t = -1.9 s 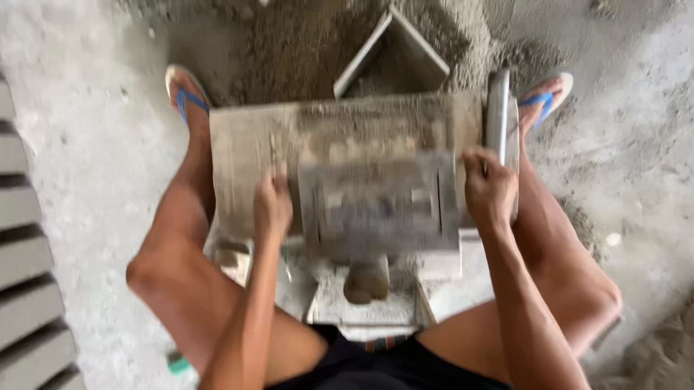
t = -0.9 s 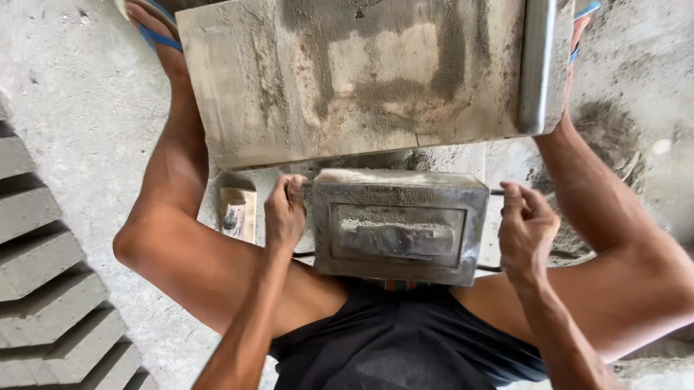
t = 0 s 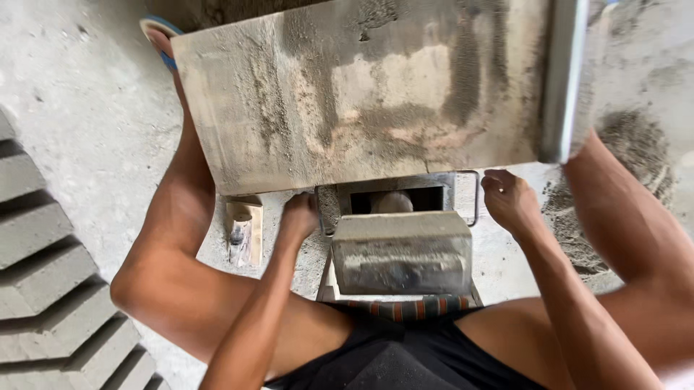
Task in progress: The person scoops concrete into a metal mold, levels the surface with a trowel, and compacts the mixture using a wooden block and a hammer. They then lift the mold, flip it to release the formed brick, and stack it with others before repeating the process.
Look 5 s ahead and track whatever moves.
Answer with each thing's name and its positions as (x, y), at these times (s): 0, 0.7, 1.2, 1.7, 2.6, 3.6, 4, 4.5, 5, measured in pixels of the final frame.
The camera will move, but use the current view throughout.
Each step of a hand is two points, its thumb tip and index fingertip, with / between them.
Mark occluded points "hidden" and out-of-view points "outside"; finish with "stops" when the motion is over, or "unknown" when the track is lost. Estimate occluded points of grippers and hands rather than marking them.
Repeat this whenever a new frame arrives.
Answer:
gray mold lid with grip: (401, 265) (419, 272) (230, 140) (210, 117) (234, 109) stops
left hand: (317, 199)/(319, 212) (437, 309)/(431, 265) (252, 142)/(208, 136) (212, 104)/(178, 105) (317, 217)/(349, 218) unknown
right hand: (486, 184)/(485, 178) (484, 318)/(476, 284) (299, 210)/(271, 187) (242, 65)/(208, 18) (474, 210)/(474, 215) unknown

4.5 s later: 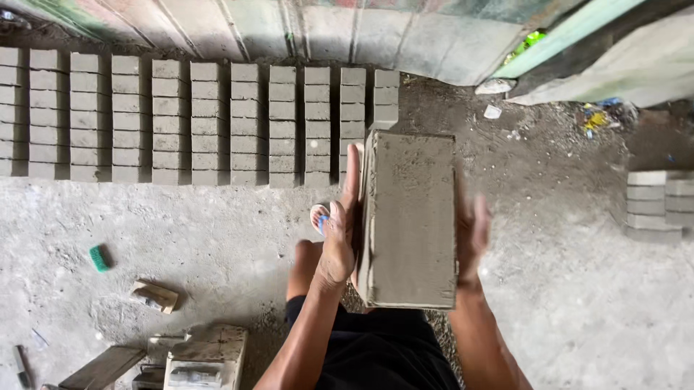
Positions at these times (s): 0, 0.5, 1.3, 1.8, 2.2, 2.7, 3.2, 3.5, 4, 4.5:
freshly molded concrete brick: (410, 220) (410, 132) (392, 137) (392, 141) (392, 140) (389, 134) (389, 134) (389, 134) (389, 134) hidden
dark rectangular base plate: (361, 222) (383, 177) (393, 157) (392, 159) (392, 157) (393, 154) (345, 225) (295, 266) (205, 343) outside
left hand: (338, 205)/(359, 153) (391, 137)/(389, 130) (374, 140)/(375, 129) (372, 131)/(370, 129) (370, 136)/(370, 133) (373, 147)/(375, 148) (322, 239)/(329, 230) (294, 292)/(301, 279) (227, 367)/(229, 356) outside
right hand: (478, 204)/(462, 170) (426, 143)/(423, 133) (404, 133)/(398, 135) (412, 138)/(407, 150) (404, 137)/(397, 142) (398, 151)/(394, 152) (341, 213)/(341, 202) (284, 262)/(283, 247) (175, 347)/(169, 336) outside

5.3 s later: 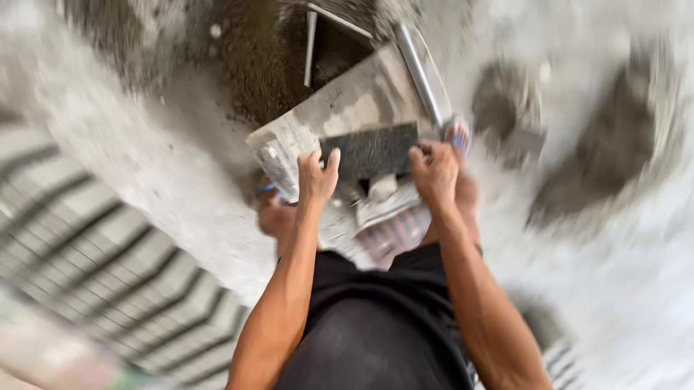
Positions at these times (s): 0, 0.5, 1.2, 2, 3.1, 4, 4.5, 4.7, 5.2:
metal brick mold with handles: (380, 195) (380, 195) (380, 195) (380, 195) (391, 189) (364, 136) stops
dark rectangular base plate: (369, 152) (379, 137) (361, 132) (360, 131) (360, 131) hidden hidden hidden hidden
pair of flat scraper plates: (310, 49) (310, 49) (310, 49) (310, 49) (310, 49) (310, 49) (320, 39) (276, 3) (296, 42)
single flat scraper plate: (342, 22) (342, 22) (342, 22) (342, 22) (342, 22) (342, 22) (337, 22) outside (335, 19)
left hand: (335, 160)/(327, 167) (371, 152)/(347, 149) (351, 144)/(326, 139) (346, 177)/(342, 183) (345, 201)/(343, 204) (292, 143)/(297, 142) (322, 64)/(318, 62) (276, 28)/(274, 27) (294, 65)/(292, 59)
right hand: (410, 157)/(420, 153) (400, 135)/(411, 127) (378, 128)/(388, 111) (402, 150)/(407, 154) (430, 162)/(432, 169) (407, 86)/(408, 91) (353, 33)/(355, 36) outside (347, 24)/(359, 29)

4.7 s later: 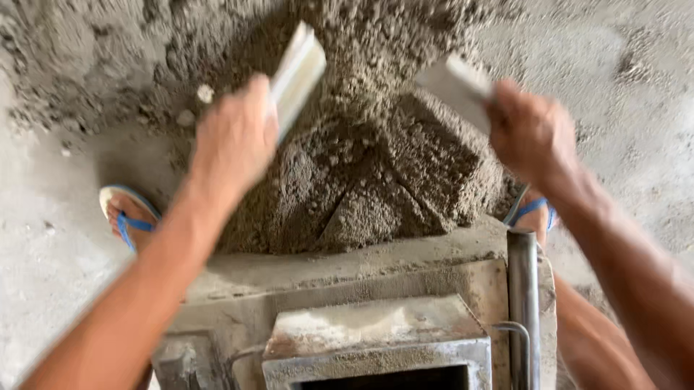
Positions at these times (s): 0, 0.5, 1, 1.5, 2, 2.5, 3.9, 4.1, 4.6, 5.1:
pair of flat scraper plates: (295, 81) (307, 153) (293, 171) (273, 187) (269, 374) (346, 389) (242, 248) (212, 382) outside outside
single flat scraper plate: (460, 92) (394, 142) (399, 157) (440, 150) (572, 371) outside (325, 316) outside outside outside
left hand: (277, 124)/(273, 120) (289, 193)/(291, 177) (298, 204)/(298, 204) (283, 236)/(278, 211) outside/(272, 384) outside (239, 278)/(230, 240) outside/(198, 361) outside outside
right hand: (487, 113)/(490, 128) (413, 158)/(431, 173) (403, 171)/(400, 192) (440, 187)/(423, 195) outside outside (359, 323)/(362, 305) outside outside outside

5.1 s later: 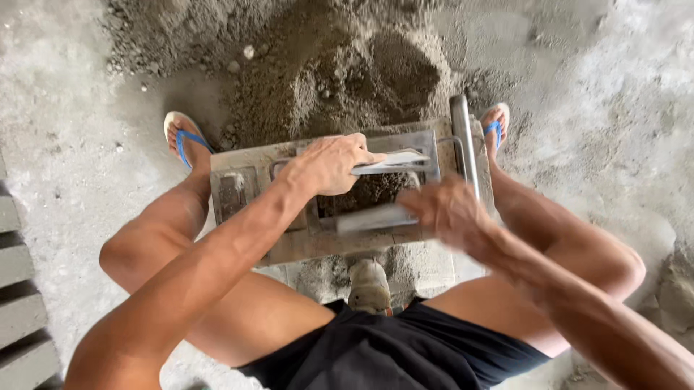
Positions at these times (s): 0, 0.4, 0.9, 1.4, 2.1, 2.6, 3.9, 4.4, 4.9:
pair of flat scraper plates: (385, 161) (315, 139) (333, 161) (383, 172) (316, 50) (346, 95) stops
single flat scraper plate: (376, 219) (409, 140) (400, 148) (375, 210) (422, 53) (392, 85) stops
wooden tamping block: hidden hidden hidden hidden (239, 278) (239, 278) (243, 308) (149, 309) (338, 180)
left hand: (353, 177)/(374, 167) (310, 186)/(305, 163) (353, 215)/(332, 192) (347, 181)/(372, 174) (306, 79)/(300, 68) (322, 92)/(318, 104) (250, 310)/(218, 304) (129, 330)/(111, 323) (377, 202)/(350, 165)
right hand: (414, 218)/(405, 218) (452, 167)/(420, 153) (417, 199)/(414, 183) (427, 199)/(407, 197) (427, 68)/(436, 75) (419, 82)/(423, 88) (138, 302)/(132, 295) (115, 261)/(101, 255) (476, 151)/(479, 145)

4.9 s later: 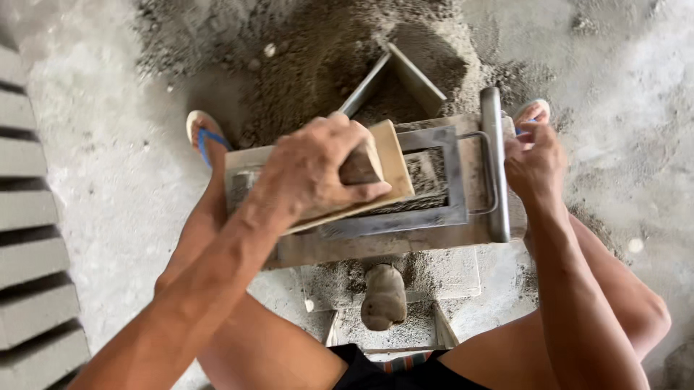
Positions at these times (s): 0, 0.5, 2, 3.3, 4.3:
wooden tamping block: (349, 175) (386, 179) (387, 176) (385, 183) (390, 174)
steel pipe hammer: (496, 165) (501, 161) (434, 213) (419, 250) (394, 242)
left hand: (385, 199)/(356, 157) (462, 194)/(435, 156) (345, 226)/(340, 163) (351, 221)/(341, 162) (351, 227)/(341, 165)
right hand: (507, 145)/(511, 139) (492, 151)/(509, 154) (416, 183)/(412, 202) (395, 201)/(403, 222) (376, 210)/(375, 242)

